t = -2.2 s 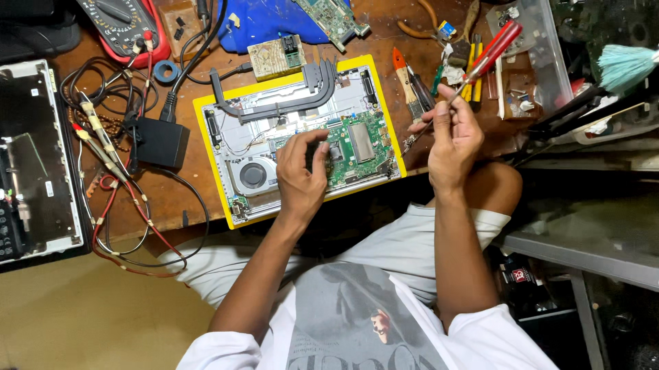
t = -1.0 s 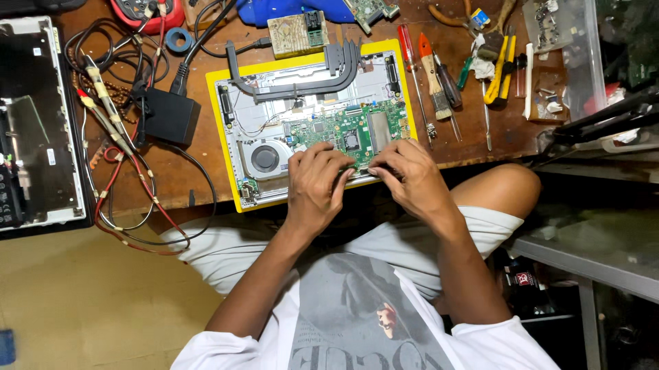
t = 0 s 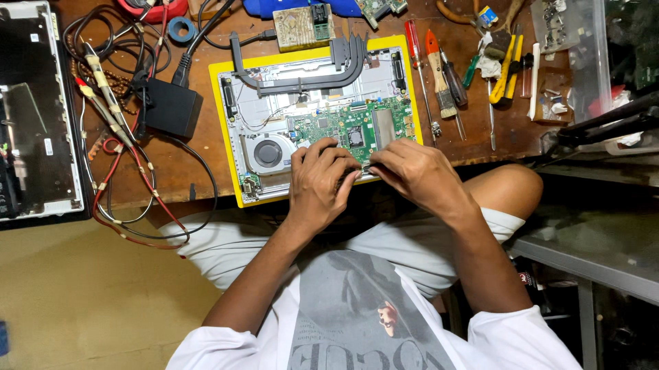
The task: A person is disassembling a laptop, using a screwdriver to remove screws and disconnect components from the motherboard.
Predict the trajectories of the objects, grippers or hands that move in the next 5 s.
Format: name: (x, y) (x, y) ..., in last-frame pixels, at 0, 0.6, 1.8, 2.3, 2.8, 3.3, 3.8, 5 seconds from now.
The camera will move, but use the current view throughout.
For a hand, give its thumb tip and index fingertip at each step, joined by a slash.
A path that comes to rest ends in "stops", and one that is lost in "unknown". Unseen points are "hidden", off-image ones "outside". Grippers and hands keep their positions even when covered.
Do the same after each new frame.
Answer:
black display cable with silver connector: (366, 168) (367, 167) (371, 169) (407, 158) (415, 156) (422, 163) (447, 190) hidden
left hand: (361, 170)/(357, 168) (362, 169)/(357, 170) (365, 172)/(362, 173) (372, 168)/(368, 164) (388, 152)/(384, 152) (407, 178)/(404, 162) (394, 171)/(397, 163) (267, 136)/(270, 131)
right hand: (374, 167)/(375, 162) (377, 166)/(373, 165) (383, 167)/(372, 167) (413, 154)/(408, 149) (417, 155)/(413, 148) (420, 165)/(420, 165) (429, 176)/(430, 177) (422, 130)/(428, 128)

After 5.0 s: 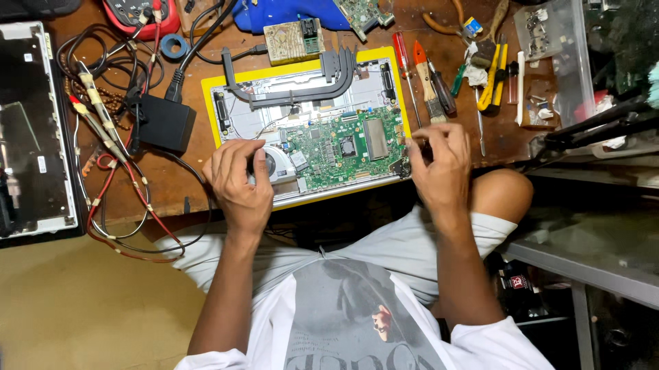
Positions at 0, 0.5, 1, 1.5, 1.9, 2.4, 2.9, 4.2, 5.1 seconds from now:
silver laptop cooling fan: (270, 164) (270, 164) (270, 164) (270, 164) (270, 164) (270, 164) (270, 164) (255, 167) (253, 166)
left hand: (260, 149)/(263, 144) (375, 106)/(377, 106) (387, 104)/(390, 105) (386, 103)/(394, 105) (384, 100)/(396, 101) (354, 87)/(362, 87) (232, 135)/(239, 130) (201, 164)/(207, 152) (218, 185)/(223, 174)
right hand: (412, 139)/(418, 137) (393, 108)/(390, 104) (396, 107)/(391, 105) (395, 108)/(393, 109) (396, 107)/(395, 112) (391, 111)/(395, 102) (390, 98)/(394, 96) (261, 190)/(250, 149) (258, 187)/(261, 160)

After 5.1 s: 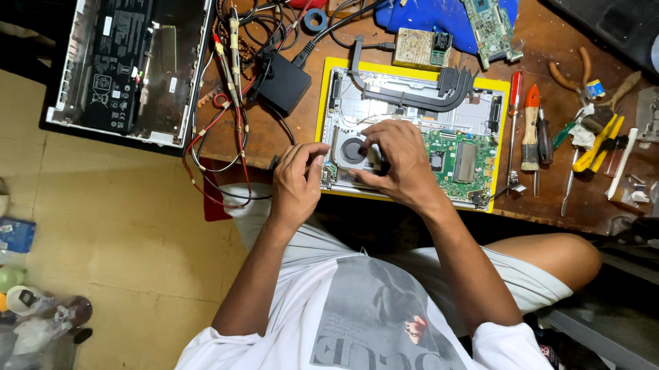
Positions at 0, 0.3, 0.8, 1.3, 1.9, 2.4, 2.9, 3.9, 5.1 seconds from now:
left hand: (320, 156)/(328, 149) (325, 144)/(330, 133) (327, 132)/(323, 117) (337, 101)/(329, 103) (318, 84)/(321, 98) (335, 73)/(334, 96) (340, 67)/(349, 92) (333, 120)/(335, 116) (317, 190)/(323, 171)
right hand: (351, 171)/(365, 148) (368, 170)/(380, 131) (424, 125)/(437, 95) (475, 105)/(504, 95) (505, 87)/(506, 106) (542, 82)/(527, 90) (572, 77)/(556, 88) (471, 123)/(483, 107) (327, 188)/(325, 186)

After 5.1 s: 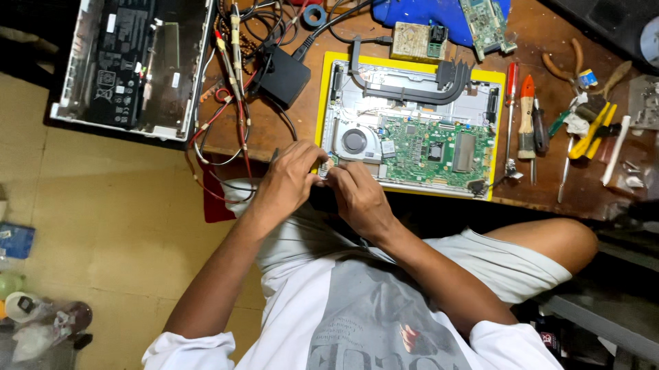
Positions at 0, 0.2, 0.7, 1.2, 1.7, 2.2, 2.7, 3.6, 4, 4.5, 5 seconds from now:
silver laptop cooling fan: (354, 141) (354, 141) (354, 141) (354, 141) (354, 141) (354, 141) (353, 135) (363, 102) (361, 107) (363, 107) (366, 105)
left hand: (319, 180)/(325, 160) (342, 185)/(342, 152) (475, 206)/(474, 178) (467, 193)/(467, 187) (400, 147)/(400, 140) (329, 152)/(325, 142) (326, 152)/(328, 139) (366, 113)/(359, 104) (343, 118)/(341, 112) (350, 118)/(346, 112) (352, 117)/(348, 112)
right hand: (329, 175)/(327, 174) (372, 177)/(378, 158) (481, 201)/(489, 175) (482, 197)/(486, 191) (476, 192)/(494, 174) (372, 171)/(374, 154) (355, 156)/(360, 123) (367, 115)/(378, 97) (387, 132)/(390, 124) (390, 127)/(392, 129) (395, 124)/(396, 128)

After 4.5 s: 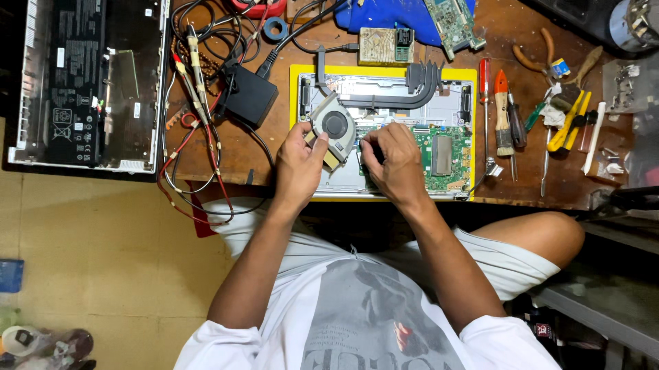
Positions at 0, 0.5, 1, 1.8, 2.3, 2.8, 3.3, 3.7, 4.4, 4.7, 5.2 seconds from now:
silver laptop cooling fan: (335, 124) (337, 122) (329, 64) (331, 81) stops
left hand: (322, 137)/(319, 130) (325, 136)/(321, 129) (325, 76)/(319, 73) (293, 130)/(292, 121) (294, 150)/(300, 145) (294, 150)/(300, 146) (294, 149)/(300, 147) (294, 149)/(301, 147) (294, 149)/(300, 146) (326, 150)/(323, 142) (355, 147)/(350, 140)
right hand: (364, 141)/(366, 143) (368, 139)/(370, 143) (424, 107)/(424, 102) (392, 148)/(392, 145) (365, 165)/(366, 156) (366, 164)/(366, 155) (366, 164)/(367, 154) (367, 164)/(368, 154) (366, 164)/(367, 154) (388, 153)/(378, 140) (382, 159)/(367, 145)

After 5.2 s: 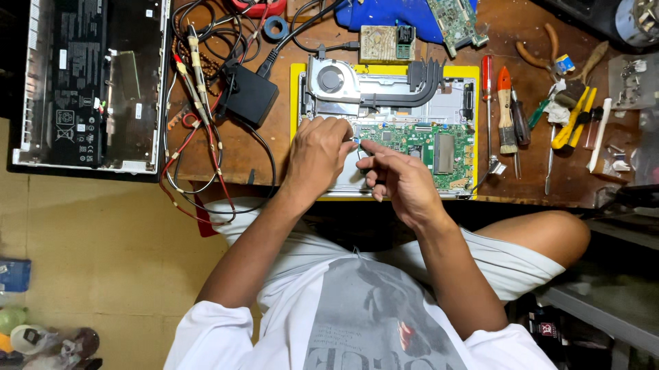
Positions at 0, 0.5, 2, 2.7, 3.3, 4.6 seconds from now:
right hand: (380, 158)/(366, 144) (385, 154)/(366, 144) (441, 163)/(439, 148) (442, 170)/(450, 131) (388, 160)/(389, 125) (374, 156)/(365, 148)

